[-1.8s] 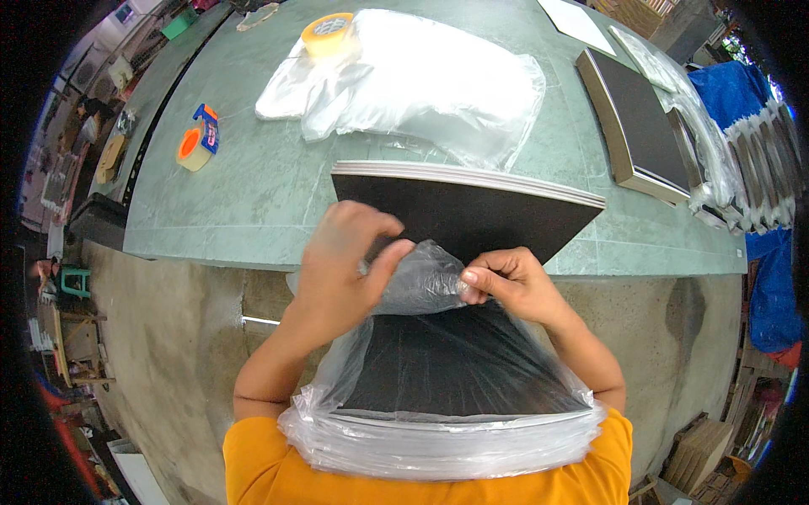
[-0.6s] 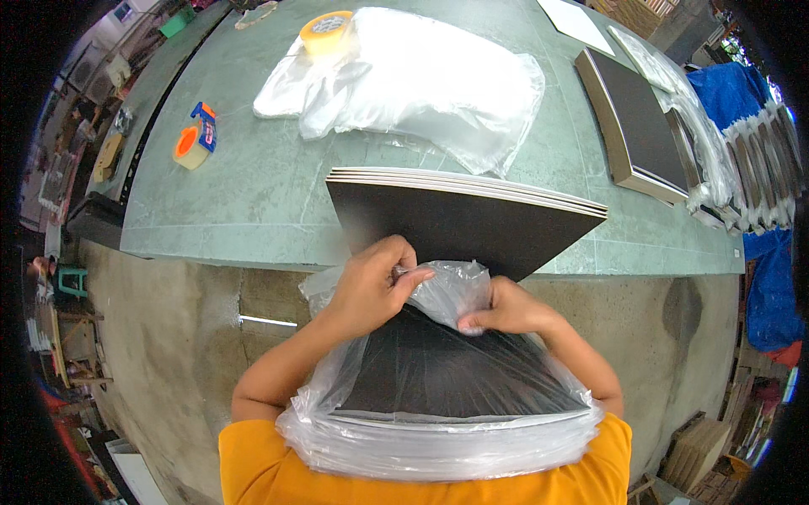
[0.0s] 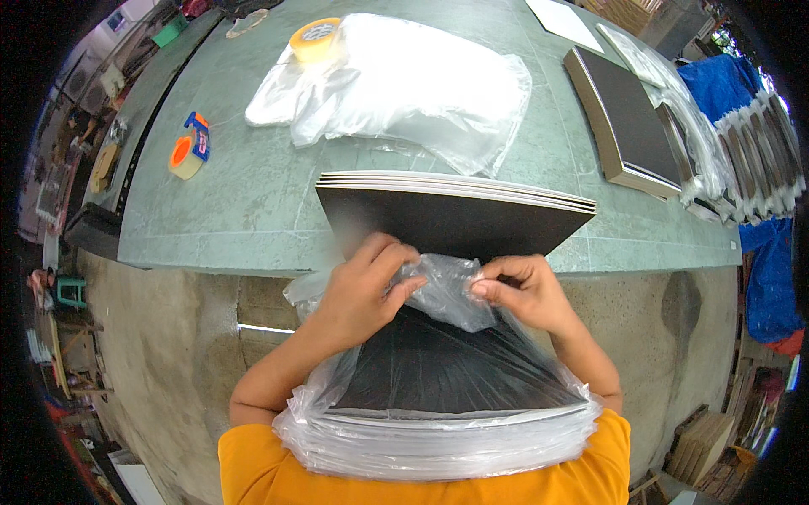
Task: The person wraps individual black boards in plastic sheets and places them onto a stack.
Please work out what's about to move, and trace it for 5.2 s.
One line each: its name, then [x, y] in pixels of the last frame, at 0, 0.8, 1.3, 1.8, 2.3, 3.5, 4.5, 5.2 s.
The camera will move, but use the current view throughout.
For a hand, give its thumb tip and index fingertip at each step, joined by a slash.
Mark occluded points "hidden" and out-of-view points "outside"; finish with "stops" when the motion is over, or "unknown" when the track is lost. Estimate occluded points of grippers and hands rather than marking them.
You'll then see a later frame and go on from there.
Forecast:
clear plastic bag: [436, 288] [350, 236] [465, 331] [492, 308] [410, 251] [427, 296] [411, 349] [465, 312]
black and white board: [455, 227] [455, 227] [455, 227] [455, 227] [455, 227] [420, 285] [415, 352] [457, 321]
left hand: [421, 272]/[408, 263] [402, 328]/[400, 307] [435, 313]/[452, 303] [374, 360]/[360, 349] [279, 195]/[273, 175] [295, 290]/[302, 249] [392, 352]/[411, 345] [433, 93]/[438, 78]
right hand: [479, 287]/[479, 288] [499, 338]/[501, 328] [471, 375]/[444, 355] [536, 339]/[534, 317] [568, 292]/[568, 260] [582, 300]/[567, 285] [476, 360]/[449, 348] [460, 312]/[456, 307]

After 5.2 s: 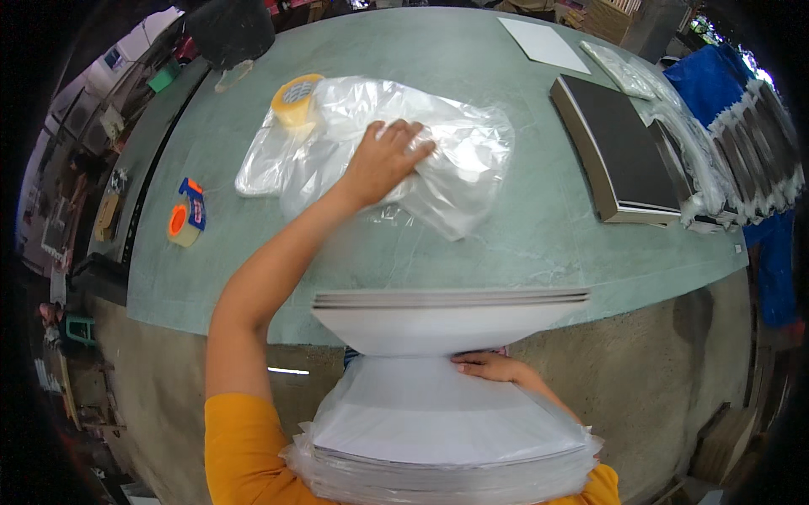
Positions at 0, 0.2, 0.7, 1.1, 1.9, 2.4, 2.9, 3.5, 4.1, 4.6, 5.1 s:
clear plastic bag: [442, 410] [431, 476] stops
black and white board: [442, 407] [430, 469] stops
clear plastic bag: [411, 158] [424, 133] [382, 115] [202, 74] [389, 374] [397, 348] [420, 363] [396, 394] [386, 359] [460, 379] [410, 395]
left hand: [414, 159]/[417, 144] [410, 115]/[401, 120] [351, 49]/[351, 50] [127, 96]/[154, 66] [337, 337]/[347, 317] [321, 332]/[323, 312] [441, 381]/[442, 339] [288, 365]/[279, 353] [278, 323]/[273, 320] [438, 398]/[436, 387] [356, 458]/[366, 440]

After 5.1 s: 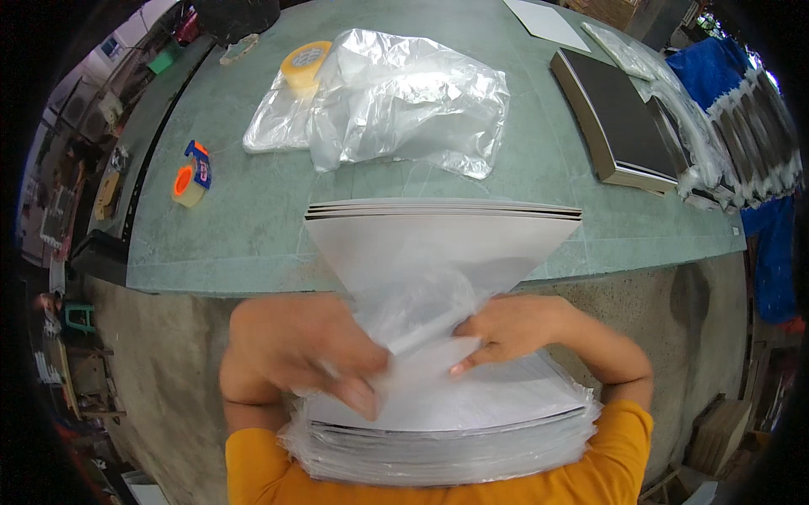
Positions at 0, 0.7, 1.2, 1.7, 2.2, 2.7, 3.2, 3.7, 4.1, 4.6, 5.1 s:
clear plastic bag: [417, 328] [388, 266] [429, 279] [445, 265] [450, 296] [438, 370] [443, 381] [442, 398] stops
black and white board: [440, 250] [440, 250] [440, 250] [445, 256] [459, 288] [438, 364] [442, 377] [442, 394] stops
clear plastic bag: hidden hidden hidden hidden hidden hidden [325, 326] [462, 288] [411, 322] [439, 319] [430, 313]
left hand: [361, 387]/[372, 368] [261, 240]/[254, 209] [290, 282]/[305, 237] [290, 267]/[313, 220] [287, 302]/[285, 278] [347, 314]/[350, 315] [415, 348]/[417, 343] [430, 297]/[431, 237] [370, 239]/[362, 241] [397, 298]/[390, 282] [209, 288]/[210, 283]
right hand: [474, 363]/[486, 350] [590, 256]/[604, 219] [585, 272]/[586, 238] [585, 247]/[583, 213] [580, 295]/[587, 274] [500, 312]/[496, 312] [463, 354]/[450, 339] [438, 316]/[439, 288] [492, 362]/[466, 315] [475, 308]/[485, 318] [581, 280]/[570, 281]

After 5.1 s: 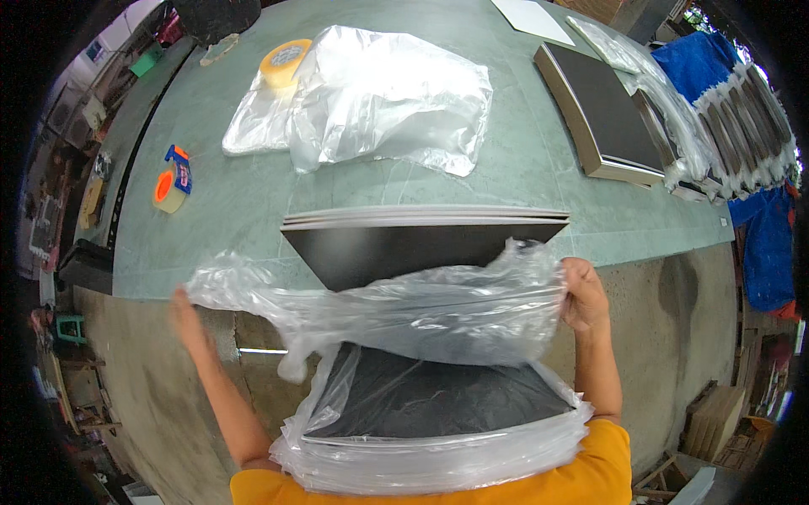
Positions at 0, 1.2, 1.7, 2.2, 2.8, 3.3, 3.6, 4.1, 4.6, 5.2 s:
clear plastic bag: [417, 313] [450, 321] [438, 315] [427, 303] [390, 301] [408, 353] [426, 366] [466, 315] [372, 292] [421, 323]
black and white board: [417, 250] [417, 250] [417, 250] [417, 250] [417, 250] [417, 250] [417, 250] [417, 250] [417, 250] [425, 316]
clear plastic bag: hidden hidden hidden hidden hidden hidden hidden [305, 294] [277, 328] [257, 314]
left hand: [194, 292]/[196, 287] [430, 317]/[418, 310] [446, 333]/[432, 323] [414, 327]/[397, 319] [432, 372]/[422, 340] [407, 329]/[419, 329] [376, 427]/[397, 398] [368, 384]/[363, 376] [225, 253]/[207, 237] [283, 323]/[294, 296]
right hand: [570, 278]/[558, 280] [486, 291]/[467, 303] [464, 301]/[452, 314] [454, 308]/[453, 312] [492, 360]/[490, 333] [465, 403]/[450, 384] [477, 396]/[489, 375] [522, 295]/[511, 275] [555, 303]/[550, 266] [568, 311]/[573, 309]

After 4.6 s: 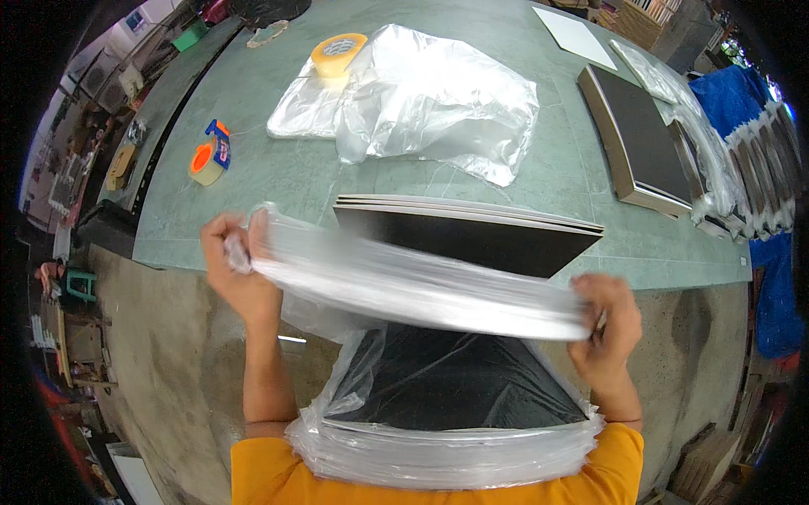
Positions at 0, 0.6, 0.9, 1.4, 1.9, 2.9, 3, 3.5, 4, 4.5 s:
clear plastic bag: [411, 284] [451, 321] [457, 338] [447, 366] [457, 379] stops
black and white board: [474, 242] [456, 314] [457, 335] [446, 361] [457, 375] stops
clear plastic bag: [310, 309] [289, 293] [299, 301] [319, 314] [338, 302] [430, 303] [431, 312] [432, 287] [464, 294] [414, 339]
left hand: [267, 230]/[251, 211] [315, 306]/[329, 280] [373, 308]/[375, 307] [352, 406]/[375, 400] [478, 297]/[488, 282] [432, 294]/[428, 285] [428, 301]/[426, 291] [432, 273]/[435, 262] [465, 319]/[451, 313] [413, 304]/[398, 298]
right hand: [580, 315]/[580, 278] [589, 325]/[594, 324] [516, 317]/[514, 316] [601, 403]/[555, 416] [448, 338]/[441, 315] [478, 292]/[481, 273] [475, 297]/[482, 281] [486, 290]/[487, 284] [482, 289]/[482, 302] [480, 269]/[473, 285]

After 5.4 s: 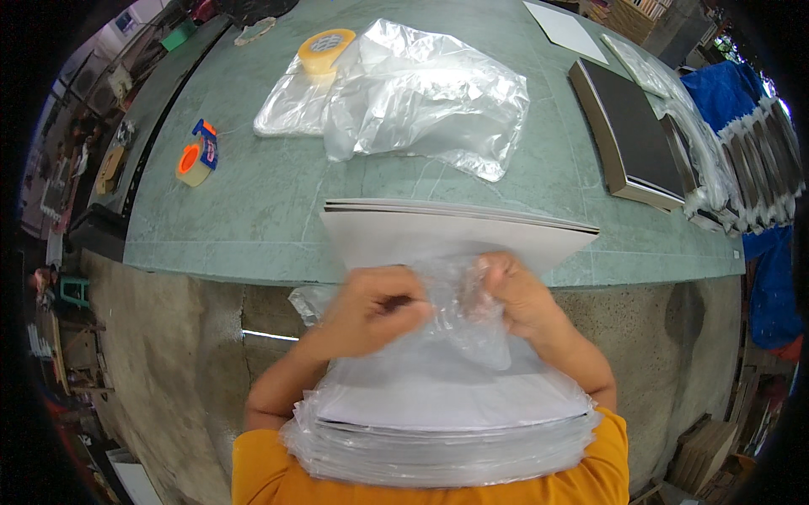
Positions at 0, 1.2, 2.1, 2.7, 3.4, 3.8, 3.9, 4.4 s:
clear plastic bag: [449, 309] [437, 319] [444, 358] [449, 306] [448, 274] [450, 295] [451, 308] [447, 363]
black and white board: [455, 240] [455, 240] [455, 240] [455, 240] [455, 251] [455, 279] [454, 298] [447, 359]
left hand: [415, 304]/[405, 303] [447, 267]/[458, 289] [377, 314]/[390, 300] [334, 321]/[341, 317] [297, 275]/[324, 220] [314, 288]/[324, 253] [309, 292]/[320, 261] [361, 311]/[368, 306]
right hand: [492, 279]/[488, 292] [474, 374]/[473, 359] [528, 443]/[528, 413] [548, 331]/[541, 316] [599, 292]/[594, 241] [592, 289]/[593, 267] [591, 299]/[597, 280] [504, 312]/[500, 308]

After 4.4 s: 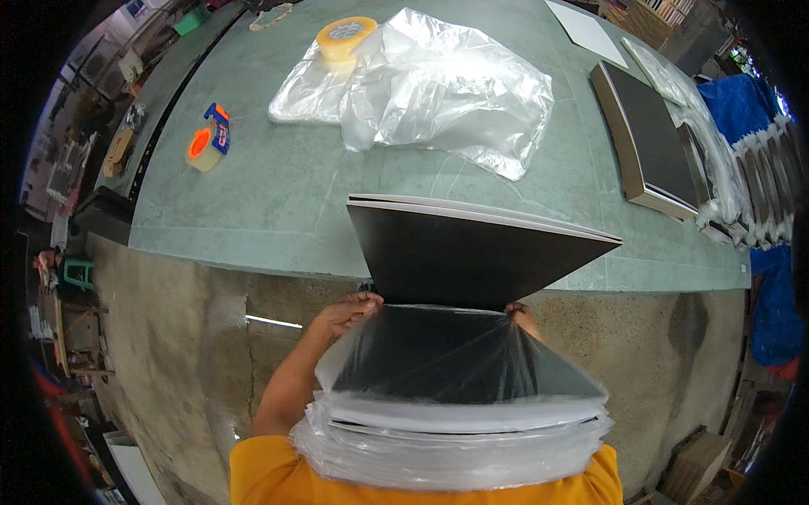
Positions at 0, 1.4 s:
left hand: [371, 306]/[378, 301] [399, 19]/[390, 8]
right hand: [513, 310]/[509, 306] [459, 320]/[450, 310]

